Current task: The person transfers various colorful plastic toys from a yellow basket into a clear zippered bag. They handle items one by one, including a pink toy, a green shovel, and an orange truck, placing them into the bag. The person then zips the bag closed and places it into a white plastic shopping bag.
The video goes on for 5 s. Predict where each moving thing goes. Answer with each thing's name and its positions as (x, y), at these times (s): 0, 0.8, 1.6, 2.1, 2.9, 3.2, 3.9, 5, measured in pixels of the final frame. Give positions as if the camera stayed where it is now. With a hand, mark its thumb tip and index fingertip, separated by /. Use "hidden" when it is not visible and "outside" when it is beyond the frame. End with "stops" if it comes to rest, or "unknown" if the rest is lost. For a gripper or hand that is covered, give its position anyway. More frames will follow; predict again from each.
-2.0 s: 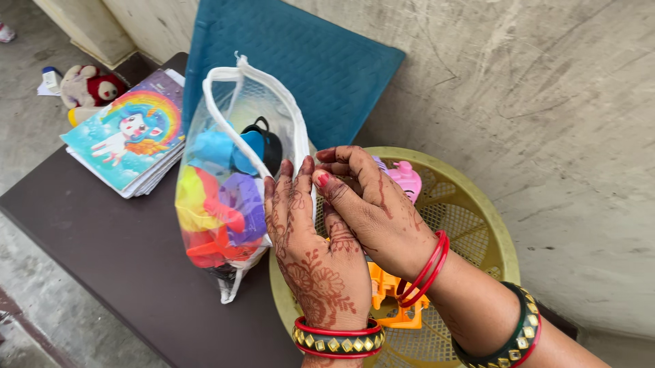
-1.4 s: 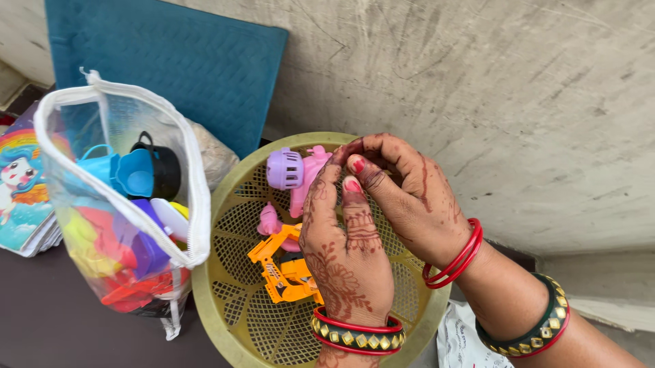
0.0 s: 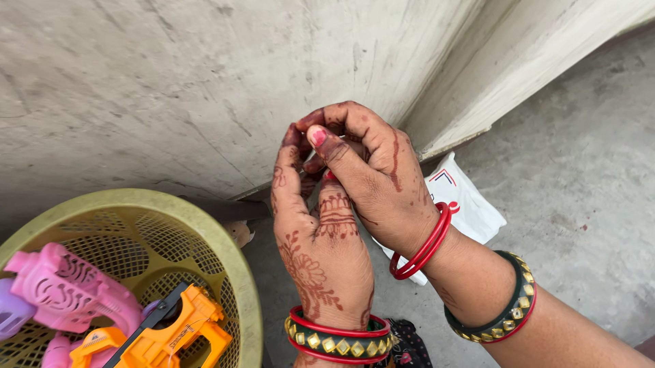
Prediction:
white plastic shopping bag: (453, 208) (453, 208) (453, 208) (445, 218) (405, 211) (383, 221) (382, 285) hidden
left hand: (335, 170)/(306, 123) (385, 199)/(388, 184) (383, 231)/(367, 234) (389, 229)/(387, 238) (392, 208)/(382, 220) (362, 225)/(352, 229) (357, 260)/(342, 252) unknown
right hand: (318, 134)/(302, 132) (406, 207)/(400, 194) (393, 273)/(405, 233) (407, 254)/(405, 223) (407, 223)/(403, 207) (383, 232)/(374, 220) (351, 226)/(346, 231) unknown

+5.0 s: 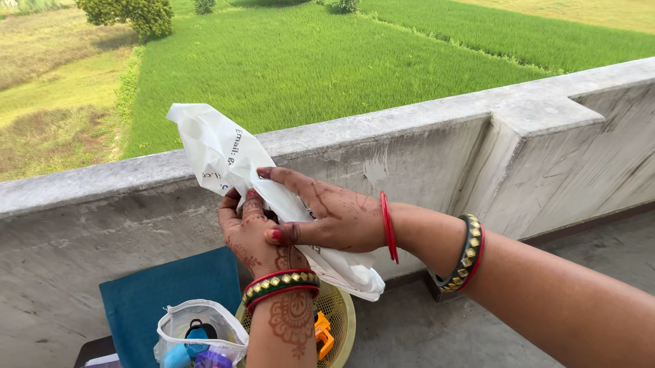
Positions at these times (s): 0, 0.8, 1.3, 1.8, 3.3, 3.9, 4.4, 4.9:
white plastic shopping bag: (268, 194) (179, 215) (136, 244) outside outside outside outside outside
left hand: (252, 190)/(237, 183) (303, 280)/(229, 252) (153, 295)/(144, 303) outside outside outside outside outside
right hand: (273, 235)/(260, 168) (215, 108)/(207, 73) (120, 145)/(109, 122) outside outside outside (76, 355)/(48, 355) outside

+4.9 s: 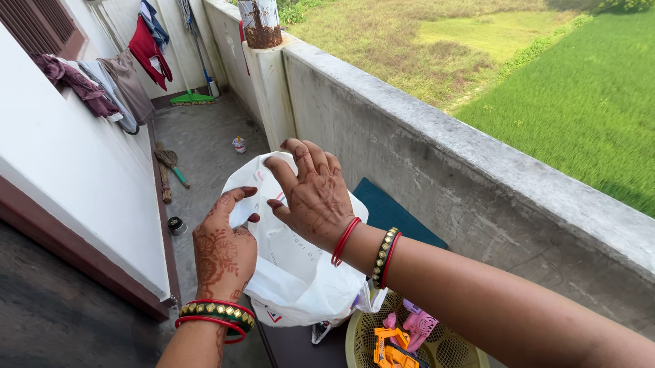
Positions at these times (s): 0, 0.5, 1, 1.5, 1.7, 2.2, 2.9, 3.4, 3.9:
white plastic shopping bag: (290, 256) (298, 278) (282, 295) (276, 324) (263, 326) (251, 319) (246, 316) (269, 324) (256, 294)
left hand: (237, 231)/(252, 192) (263, 254)/(233, 194) (230, 261)/(229, 260) (230, 239)/(230, 244) (223, 233)/(222, 242) (230, 248)/(226, 244) (171, 266)/(177, 258) (197, 227)/(197, 222) (181, 279)/(167, 255)
right hand: (274, 204)/(270, 162) (256, 201)/(266, 206) (272, 208)/(279, 228) (237, 265)/(211, 226) (232, 248)/(220, 229) (219, 248)/(215, 237) (223, 237)/(251, 248) (199, 255)/(164, 226) (208, 223)/(226, 220)

